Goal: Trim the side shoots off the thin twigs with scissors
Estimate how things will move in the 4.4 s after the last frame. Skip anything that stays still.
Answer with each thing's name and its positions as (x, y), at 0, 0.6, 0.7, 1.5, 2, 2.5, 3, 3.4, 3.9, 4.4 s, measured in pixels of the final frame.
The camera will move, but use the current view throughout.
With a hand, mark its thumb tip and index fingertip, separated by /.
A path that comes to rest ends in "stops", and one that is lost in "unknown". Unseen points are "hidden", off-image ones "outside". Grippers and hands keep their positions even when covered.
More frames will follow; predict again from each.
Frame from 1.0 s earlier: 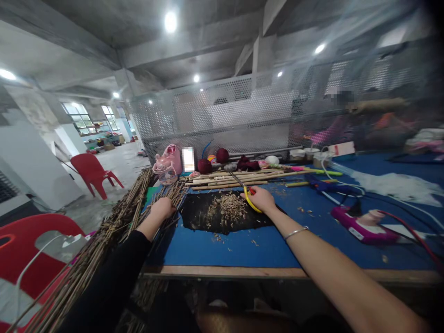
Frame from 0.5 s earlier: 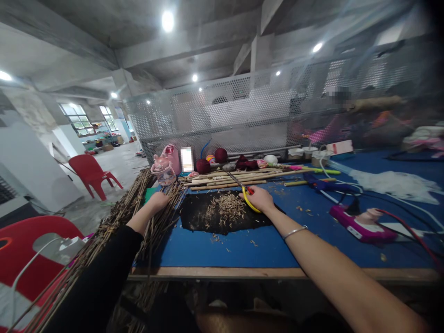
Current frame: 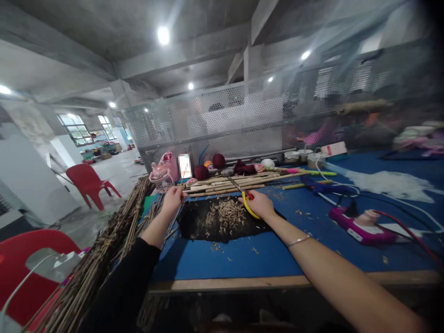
yellow and red handled scissors: (243, 195) (258, 177) (258, 177) (246, 186) (245, 186) (232, 197) stops
thin brown twig: (176, 209) (226, 194) (227, 193) (230, 215) (232, 212) (230, 213) (229, 213) stops
left hand: (186, 189)/(189, 191) (221, 200)/(224, 199) (222, 201)/(225, 200) (239, 206)/(238, 205) (234, 200)/(232, 204) (229, 199)/(230, 199) (228, 199)/(231, 199) (226, 199)/(229, 198) stops
right hand: (242, 199)/(250, 202) (242, 183)/(247, 182) (242, 187)/(246, 184) (234, 194)/(237, 197) (233, 192)/(237, 196) (226, 210)/(229, 202) stops

